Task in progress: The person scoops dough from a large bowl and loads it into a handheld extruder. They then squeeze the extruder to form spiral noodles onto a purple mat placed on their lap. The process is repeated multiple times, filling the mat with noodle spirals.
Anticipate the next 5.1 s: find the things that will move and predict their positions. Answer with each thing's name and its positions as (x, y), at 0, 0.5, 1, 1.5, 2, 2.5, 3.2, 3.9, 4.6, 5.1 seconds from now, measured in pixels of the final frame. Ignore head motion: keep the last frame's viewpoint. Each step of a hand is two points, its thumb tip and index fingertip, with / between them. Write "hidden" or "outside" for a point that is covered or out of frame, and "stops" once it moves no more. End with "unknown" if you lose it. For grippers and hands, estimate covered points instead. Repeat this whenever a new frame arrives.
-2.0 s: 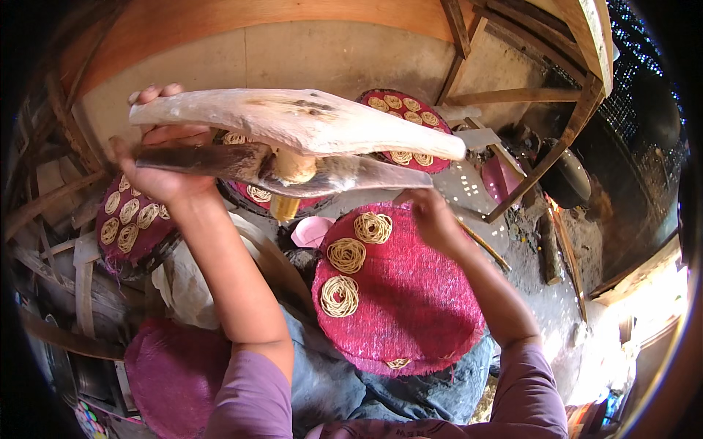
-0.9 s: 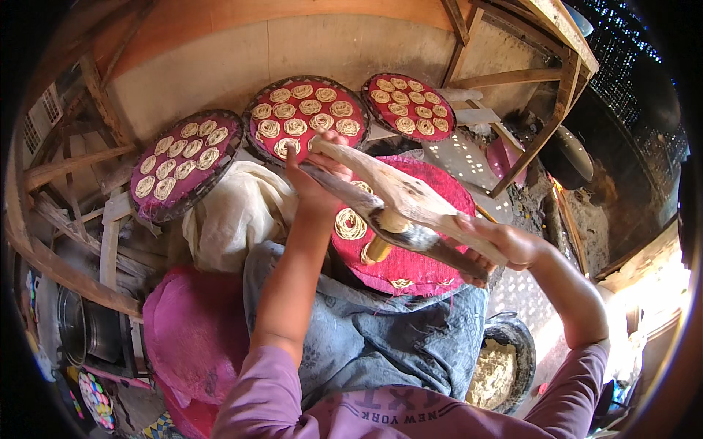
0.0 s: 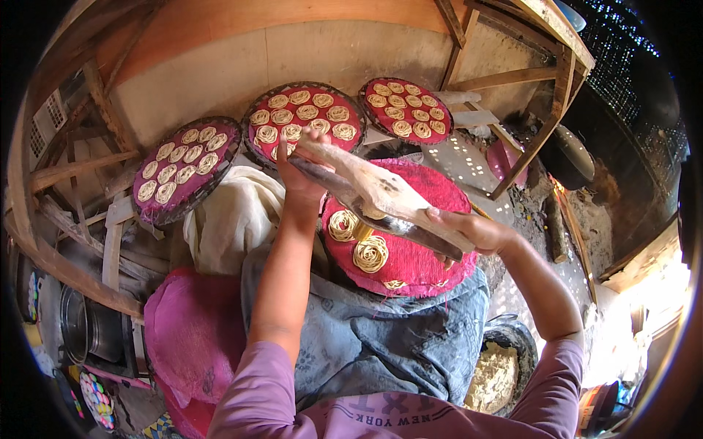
pale wooden extruder plunger handle: (387, 190) (393, 167) (395, 164) (385, 168) (409, 152) (410, 153) (413, 144) (423, 135) (409, 127) (419, 324)
dark wooden extruder handle with brass barrel: (376, 215) (384, 191) (387, 187) (376, 189) (403, 173) (404, 173) (406, 163) (417, 153) (402, 146) (398, 309)
left hand: (276, 136)/(303, 133) (300, 127)/(318, 121) (298, 125)/(314, 121) (297, 122)/(315, 125) (324, 116)/(342, 114) (323, 111)/(341, 112) (330, 100)/(345, 104) (346, 98)/(358, 100) (318, 80)/(344, 84) (448, 331)/(454, 334)
right hand: (433, 207)/(423, 245) (436, 177)/(427, 212) (439, 171)/(436, 207) (425, 175)/(428, 216) (447, 156)/(456, 195) (449, 160)/(459, 196) (448, 151)/(449, 186) (451, 138)/(467, 171) (444, 133)/(449, 163) (469, 303)/(465, 313)

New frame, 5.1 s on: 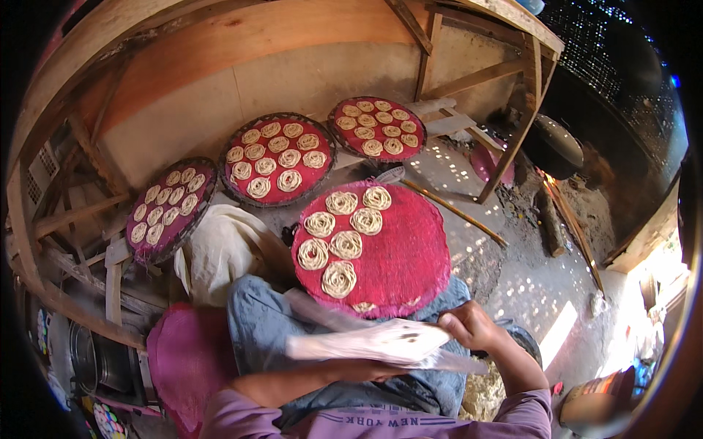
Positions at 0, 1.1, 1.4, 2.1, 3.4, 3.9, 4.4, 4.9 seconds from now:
pale wooden extruder plunger handle: (390, 342) (514, 366) (535, 342) (517, 333) hidden (504, 290) (503, 300) (515, 307)
dark wooden extruder handle with brass barrel: (368, 329) (511, 341) (538, 281) (514, 262) (545, 308) (513, 341) (516, 352) (545, 336)
dough-covered spatula: hidden hidden hidden (503, 384) hidden (483, 405) (529, 374) (556, 347)
left hand: (418, 349)/(429, 350) (521, 349)/(525, 333) (543, 283)/(541, 286) (523, 265)/(520, 271) (550, 323)/(556, 305) (518, 334)/(522, 328) (522, 348)/(526, 341) (549, 341)/(554, 330)
right hand: (439, 320)/(440, 329) (529, 392)/(519, 383) (469, 422)/(470, 424) (504, 411)/(506, 400) (455, 409)/(453, 411) (489, 424)/(483, 420) (525, 395)/(535, 379) (528, 383)/(544, 369)

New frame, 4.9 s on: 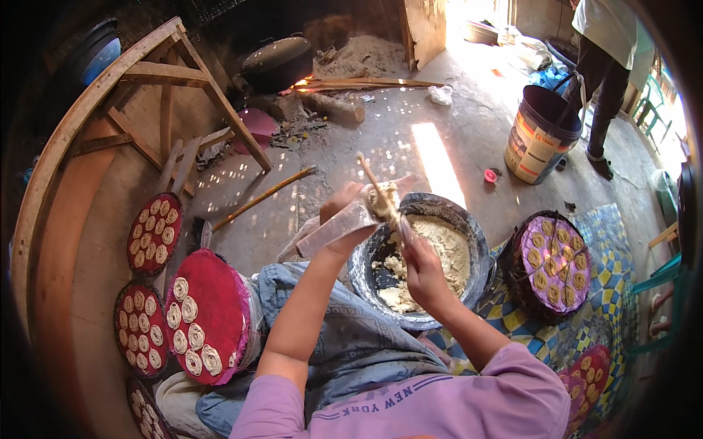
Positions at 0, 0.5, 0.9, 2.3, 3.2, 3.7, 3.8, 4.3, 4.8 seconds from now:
pale wooden extruder plunger handle: (305, 235) (282, 228) (316, 262) (186, 316) (163, 301) (179, 303) (179, 309) (179, 286) (185, 266)
dark wooden extruder handle with brass barrel: (368, 209) (343, 192) (221, 214) (216, 360) (181, 321) (196, 320) (195, 325) (197, 304) (202, 284)
dough-covered spatula: (387, 203) (393, 250) (380, 291) hidden hidden hidden hidden hidden hidden
left hand: (379, 205)/(368, 195) (354, 189)/(343, 187) (242, 218)/(240, 218) (122, 360)/(126, 312) (127, 340)/(129, 324) (140, 336)/(143, 325) (141, 340)/(144, 331) (139, 322)/(141, 310) (143, 304)/(144, 295)
right hand: (407, 253)/(404, 228) (425, 284)/(416, 274) (396, 273)/(378, 274) (240, 277)/(272, 335) (167, 286)/(208, 293) (185, 287)/(224, 291) (186, 293)/(226, 295) (190, 262)/(225, 273) (188, 251)/(230, 257)

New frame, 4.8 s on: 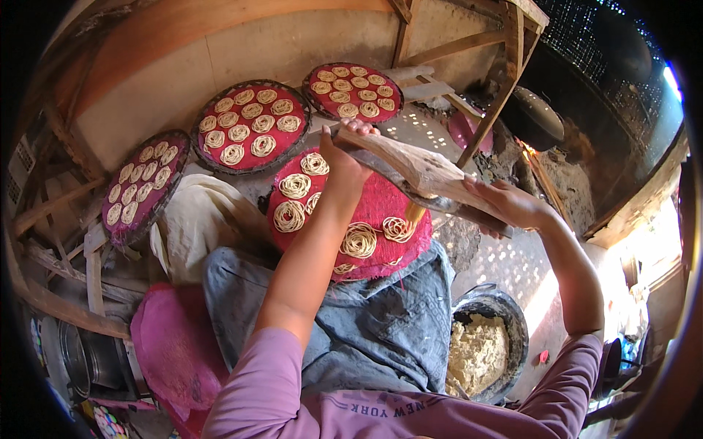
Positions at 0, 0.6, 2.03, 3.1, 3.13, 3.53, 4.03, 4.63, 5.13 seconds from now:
pale wooden extruder plunger handle: (428, 171) (414, 179) (389, 159) (420, 151) (417, 149) (419, 161) (403, 147) (534, 196) (538, 208)
dark wooden extruder handle with brass barrel: (420, 199) (407, 204) (383, 184) (415, 173) (412, 172) (415, 184) (389, 170) (507, 216) (511, 230)
round pink-red mat: (351, 214) (351, 214) (351, 214) (351, 214) (351, 214) (351, 214) (351, 214) (348, 211) (320, 215)
left hand: (318, 123)/(340, 123) (319, 131)/(337, 134) (299, 123)/(307, 127) (329, 111)/(341, 116) (328, 108)/(339, 114) (333, 121)/(342, 126) (284, 85)/(313, 87) (361, 284)/(360, 276) (290, 280)/(289, 265)
right hand: (467, 179)/(466, 218) (450, 190)/(456, 225) (420, 163)/(433, 196) (450, 151)/(464, 189) (447, 149)/(461, 188) (449, 160)/(462, 196) (445, 158)/(442, 187) (522, 251)/(490, 240) (528, 263)/(500, 247)

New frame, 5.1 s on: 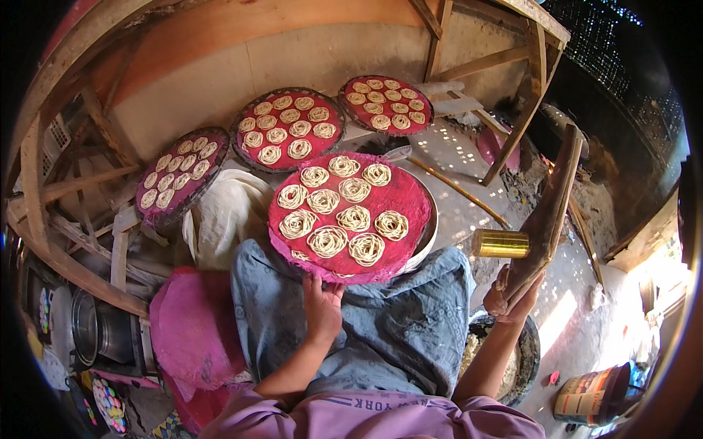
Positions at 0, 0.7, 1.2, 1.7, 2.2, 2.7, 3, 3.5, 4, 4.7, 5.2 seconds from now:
pale wooden extruder plunger handle: (555, 219) (552, 233) (540, 232) (514, 242) (283, 236) (239, 188) (242, 187) (241, 190) (245, 189) (500, 350) (542, 387)
dark wooden extruder handle with brass barrel: (528, 240) (527, 243) (517, 248) (496, 256) (280, 269) (270, 237) (266, 221) (261, 200) (339, 261) (484, 354) (491, 333)
round pink-red mat: (349, 216) (367, 208) (375, 215) stops
left hand: (316, 274)/(316, 260) (287, 220)/(300, 215) (306, 179)/(309, 178) (475, 298)/(480, 261) (301, 240)/(304, 229) (257, 178)/(250, 173) (261, 178)/(256, 173) (260, 179)/(254, 175) (265, 182)/(260, 178) (480, 375)/(475, 371) (488, 336)/(494, 331)
right hand: (543, 274)/(517, 257) (543, 274)/(509, 268) (541, 278)/(496, 285) (526, 284)/(494, 292) (449, 234)/(437, 223) (376, 193)/(361, 189) (374, 196)/(361, 193) (363, 187)/(357, 185) (361, 178)/(351, 173) (509, 334)/(509, 318) (585, 359)/(586, 354)

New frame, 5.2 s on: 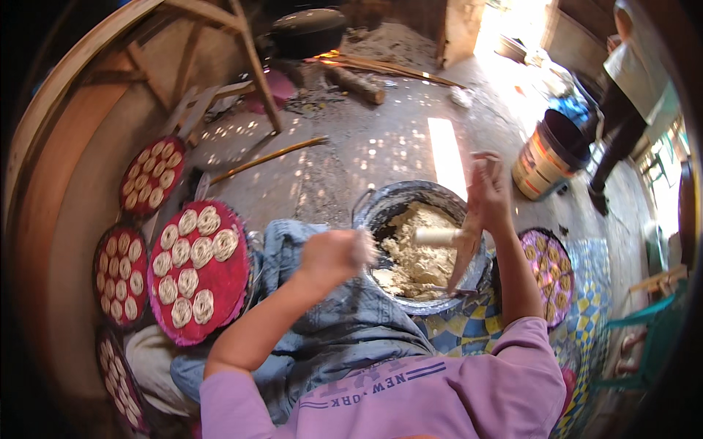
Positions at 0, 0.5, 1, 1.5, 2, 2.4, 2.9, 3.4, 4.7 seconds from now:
pale wooden extruder plunger handle: (466, 236) (399, 221) (338, 258) (355, 250) (373, 186) (378, 184) (291, 157) (299, 185) (291, 185)
dark wooden extruder handle with brass barrel: (362, 250) (321, 194) (333, 174) (354, 139) (267, 157) (318, 210) (361, 157) (369, 209) (359, 161)
dough-covered spatula: hidden hidden (436, 275) (401, 238) (398, 232) (385, 241) (404, 256) (421, 269) (436, 185)
left hand: (361, 256)/(364, 246) (340, 193)/(337, 188) (341, 188)/(336, 184) (348, 141)/(358, 158) (291, 143)/(300, 151) (338, 177)/(331, 173) (371, 160)/(363, 142) (365, 197)/(362, 191) (377, 163)/(364, 148)
right hand: (480, 173)/(476, 167) (434, 261)/(435, 263) (454, 283)/(451, 279) (451, 253)/(435, 238) (420, 258)/(412, 255) (405, 267)/(394, 258) (420, 291)/(421, 292) (454, 280)/(448, 279) (473, 226)/(467, 202)

